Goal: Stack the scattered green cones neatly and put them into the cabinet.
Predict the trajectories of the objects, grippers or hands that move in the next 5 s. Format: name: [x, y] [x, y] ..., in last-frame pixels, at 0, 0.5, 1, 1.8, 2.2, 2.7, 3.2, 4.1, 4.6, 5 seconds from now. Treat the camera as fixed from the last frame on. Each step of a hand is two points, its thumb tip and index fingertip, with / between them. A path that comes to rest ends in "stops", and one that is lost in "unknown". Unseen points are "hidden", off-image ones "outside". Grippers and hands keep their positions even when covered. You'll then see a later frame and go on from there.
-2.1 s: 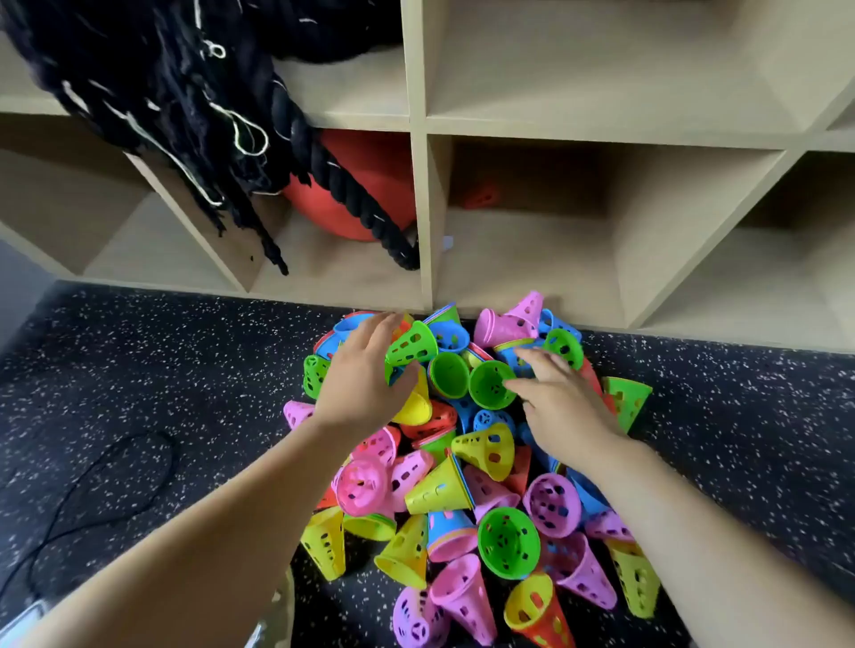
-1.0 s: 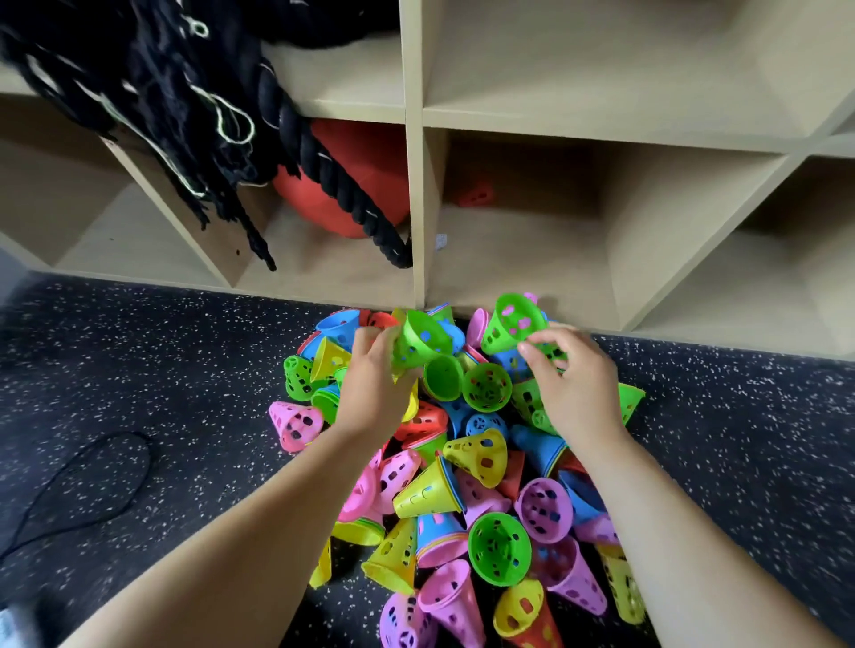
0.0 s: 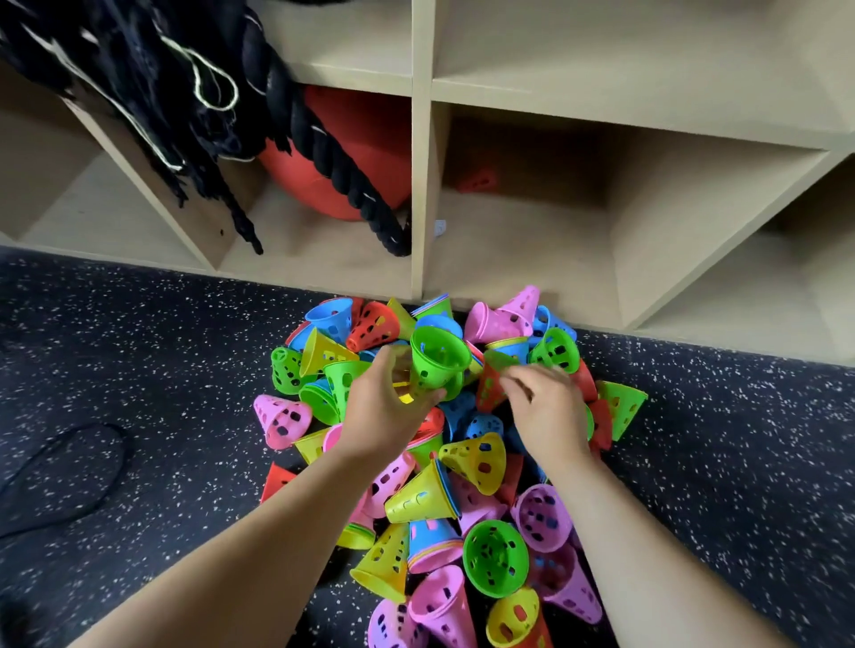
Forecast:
stack of green cones: [437, 358] [439, 366] [429, 359] [380, 331] [382, 329] [395, 343] [414, 344] [378, 352] [446, 351] [458, 336]
green cone: [498, 366] [514, 311] [525, 352] hidden hidden hidden hidden hidden hidden hidden
red cone: [490, 386] [494, 325] [497, 393] stops
green cone: [440, 376] [440, 376] [440, 376] [440, 376] [439, 368] [484, 335] hidden hidden hidden hidden
green cone: hidden hidden hidden hidden hidden [444, 383] [444, 383] [458, 354] hidden hidden
left hand: [443, 393]/[418, 355] [444, 400]/[417, 363] [434, 389]/[404, 350] [396, 361]/[368, 336] [395, 358]/[367, 330] [406, 374]/[380, 347] [424, 377]/[397, 346] [387, 384]/[359, 354] [454, 385]/[428, 354] [467, 368]/[441, 337]
right hand: [505, 380]/[501, 375] [516, 321]/[531, 323] [531, 332]/[547, 347] [463, 383]/[456, 368] [428, 388]/[427, 380] [522, 333]/[520, 329] [493, 319]/[484, 304] [467, 351]/[477, 350] [529, 314]/[526, 309] [563, 361]/[558, 350]

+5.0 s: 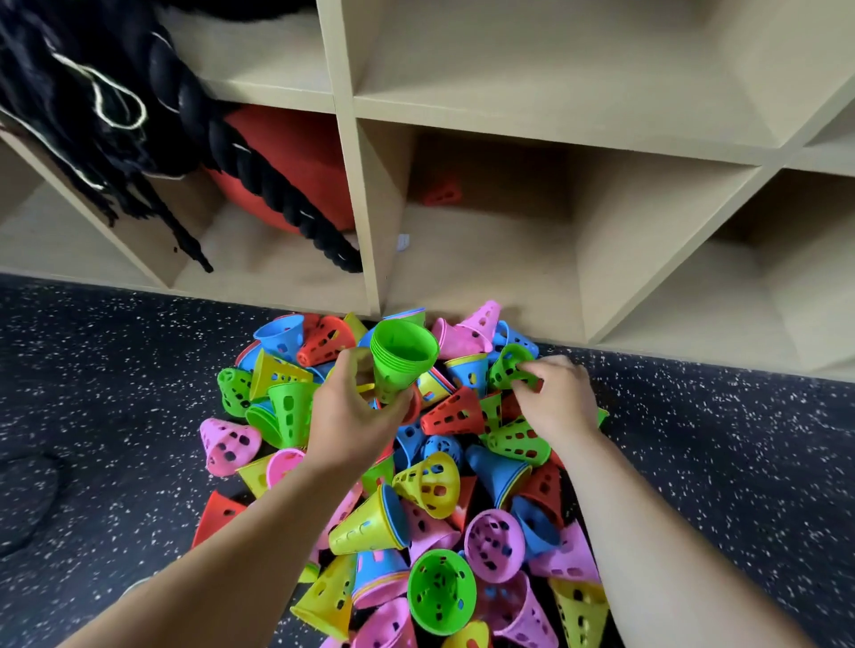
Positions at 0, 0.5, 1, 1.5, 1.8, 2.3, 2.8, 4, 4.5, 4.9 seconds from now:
stack of green cones: [401, 357] [409, 365] [432, 402] [429, 397] [434, 393] [431, 407] [450, 403] [460, 439] [406, 407] [402, 388]
green cone: [516, 442] [516, 442] [516, 442] [519, 443] [515, 437] [517, 364] hidden hidden hidden hidden
green cone: [589, 423] [589, 423] [589, 423] [589, 423] [589, 423] [589, 423] [627, 473] [525, 372] hidden hidden
yellow cone: hidden hidden hidden hidden hidden hidden hidden [609, 386] [538, 377] [535, 452]
left hand: [410, 389]/[383, 358] [418, 400]/[391, 370] [433, 444]/[409, 411] [436, 439]/[409, 406] [438, 433]/[415, 401] [436, 444]/[411, 410] [454, 447]/[428, 415] [459, 480]/[437, 442] [410, 448]/[381, 418] [410, 427]/[381, 395]
right hand: [519, 379]/[515, 367] [532, 359]/[527, 361] [517, 368]/[507, 354] [501, 455]/[532, 423] [512, 436]/[551, 434] [551, 369]/[540, 369] [664, 438]/[657, 412] [588, 383]/[604, 425] [578, 338]/[577, 399] [552, 412]/[565, 400]

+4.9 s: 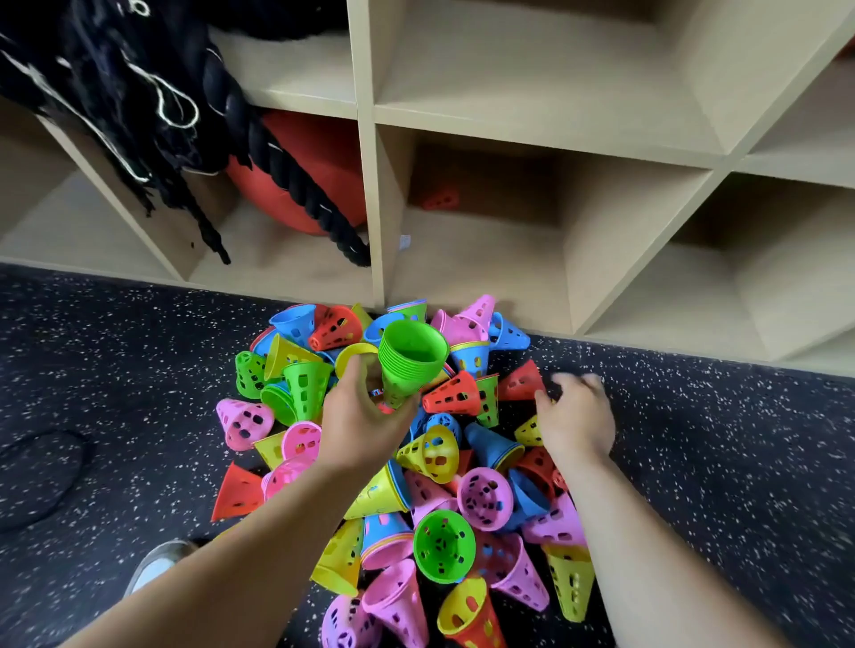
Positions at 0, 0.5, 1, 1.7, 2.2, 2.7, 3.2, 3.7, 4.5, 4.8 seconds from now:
stack of green cones: [410, 359] [384, 350] [399, 384] [377, 375] [368, 361] [312, 348] [224, 367] [224, 391] [325, 360] [373, 347]
green cone: [486, 399] [490, 404] [485, 337] [405, 339] [377, 334] hidden hidden hidden hidden hidden
red cone: hidden hidden [522, 308] [463, 312] [424, 307] [484, 384] [449, 392] [449, 392] [449, 392] hidden
green cone: [307, 389] [307, 389] [307, 389] [307, 389] [307, 389] [307, 389] [307, 389] [299, 372] hidden hidden
left hand: [417, 394]/[391, 366] [393, 385]/[366, 357] [404, 419]/[378, 395] [384, 413]/[359, 387] [375, 394]/[353, 361] [329, 384]/[297, 362] [247, 396]/[213, 375] [240, 413]/[206, 397] [318, 408]/[305, 368] [251, 378]/[238, 353]
right hand: [542, 389]/[553, 379] [492, 385]/[491, 383] [506, 315]/[526, 332] [468, 283]/[476, 318] [412, 297]/[428, 314] [492, 351]/[503, 384] [350, 377]/[348, 361] [313, 363]/[310, 359] [299, 395]/[319, 365] [348, 384]/[370, 345]

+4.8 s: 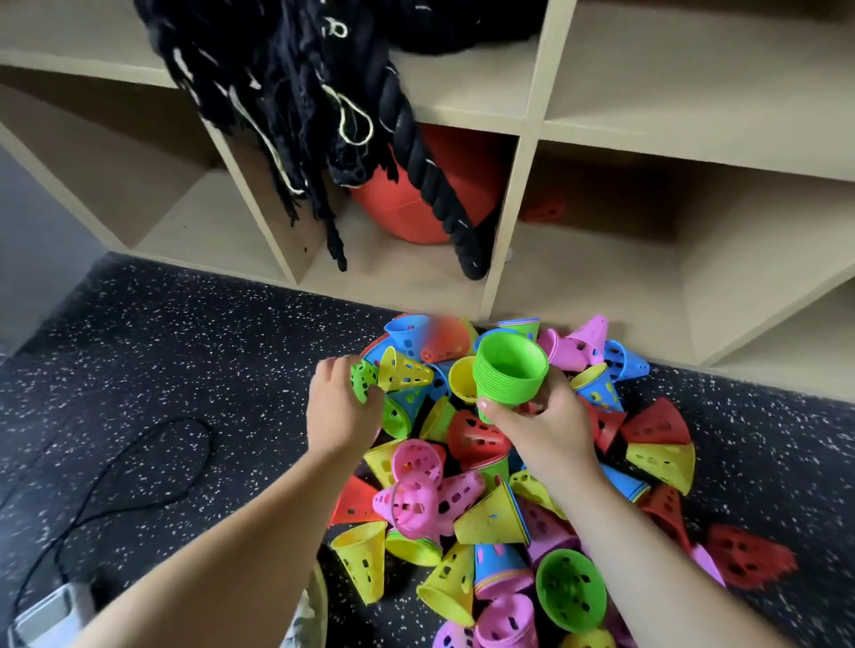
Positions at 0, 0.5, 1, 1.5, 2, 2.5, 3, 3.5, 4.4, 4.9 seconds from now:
stack of green cones: [509, 370] [501, 369] [507, 392] [532, 409] [537, 408] [542, 396] [539, 378] [543, 400] [576, 398] [513, 453]
green cone: [363, 379] [354, 382] [411, 333] [523, 340] [534, 351] hidden hidden hidden hidden hidden
green cone: [395, 415] [395, 415] [395, 415] [395, 415] [395, 415] [396, 418] [390, 401] [411, 362] hidden hidden
left hand: [373, 388]/[361, 362] [354, 383]/[334, 370] [393, 341]/[396, 286] [515, 374]/[544, 286] [526, 391]/[519, 347] [365, 402]/[380, 400] [390, 410]/[398, 426] [377, 374]/[376, 372] [596, 469]/[559, 376] [541, 494]/[499, 444]
right hand: [483, 407]/[505, 367] [478, 403]/[503, 363] [481, 432]/[510, 390] [502, 445]/[540, 405] [507, 441]/[543, 393] [512, 434]/[545, 393] [513, 413]/[541, 375] [514, 438]/[550, 395] [541, 441]/[575, 396] [599, 564]/[616, 563]

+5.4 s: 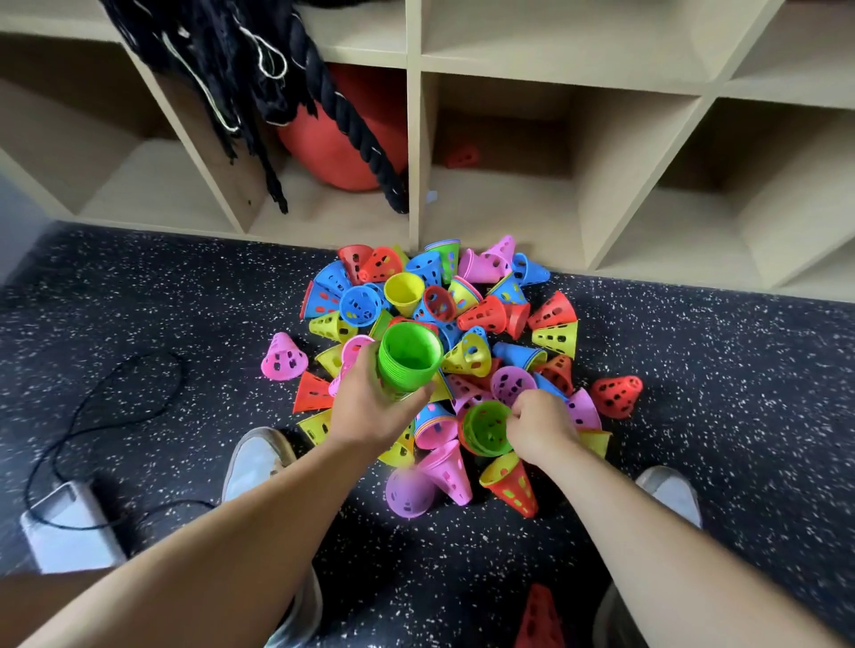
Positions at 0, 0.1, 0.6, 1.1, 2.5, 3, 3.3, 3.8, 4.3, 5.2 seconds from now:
stack of green cones: [407, 358] [404, 363] [437, 380] [439, 338] [313, 289] [313, 289] [327, 295] [391, 289] [398, 286] [356, 284]
green cone: [486, 428] [492, 416] [494, 334] hidden hidden hidden hidden hidden hidden hidden
green cone: [382, 325] [382, 325] [382, 325] [382, 325] [382, 325] [386, 322] [397, 281] [401, 230] hidden hidden
yellow cone: hidden hidden hidden hidden hidden [384, 309] [403, 265] [428, 222] [429, 247] [464, 308]
left hand: [433, 383]/[396, 348] [430, 387]/[391, 352] [456, 408]/[422, 359] [460, 365]/[423, 324] [343, 300]/[306, 292] [342, 302]/[304, 288] [355, 308]/[320, 295] [413, 307]/[377, 285] [420, 308]/[380, 278] [382, 302]/[345, 284]
right hand: [517, 416]/[523, 429] [519, 405]/[529, 424] [533, 340]/[523, 335] [505, 284]/[501, 293] [392, 316]/[369, 306] [393, 300]/[391, 302] [414, 267]/[412, 266] [426, 246]/[434, 234] [446, 229]/[452, 225] [437, 323]/[448, 333]

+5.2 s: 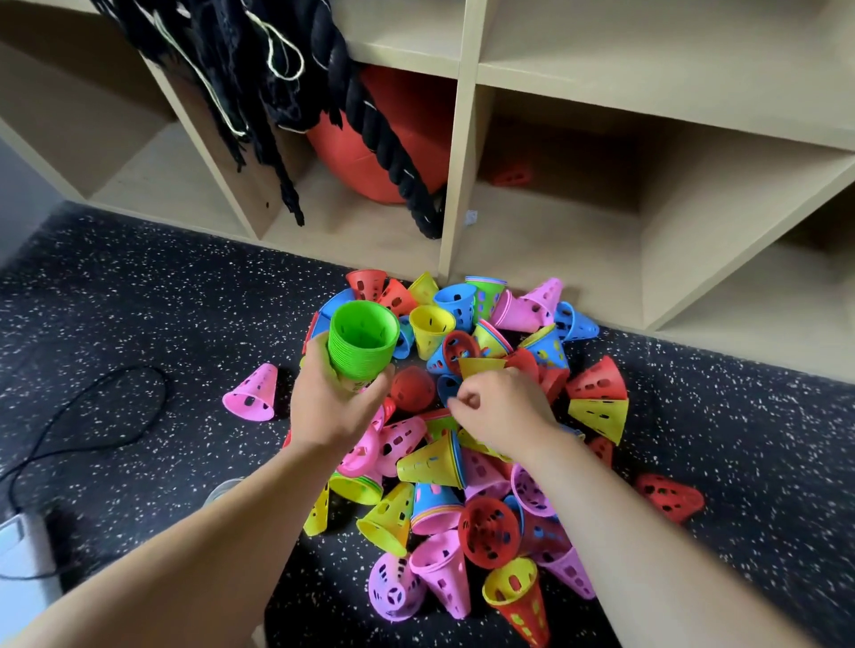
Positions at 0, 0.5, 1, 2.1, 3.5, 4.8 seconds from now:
stack of green cones: [362, 341] [351, 348] [393, 376] [404, 382] [426, 338] [481, 396]
green cone: [440, 426] [438, 414] [479, 345] hidden hidden hidden
nested pink and red cones: hidden hidden [516, 334] [496, 452] stops
nested green, pink and blue cones: [486, 295] [486, 295] [486, 295] [486, 295] [482, 294] [529, 372]
left hand: [390, 368]/[349, 338] [380, 374]/[338, 341] [414, 408]/[376, 367] [430, 416]/[390, 382] [448, 371]/[420, 328] [513, 437]/[463, 367]
right hand: [455, 394]/[467, 408] [458, 402]/[449, 401] [513, 353]/[520, 346] [553, 426]/[546, 420] [490, 286]/[482, 274] [553, 377]/[546, 371]

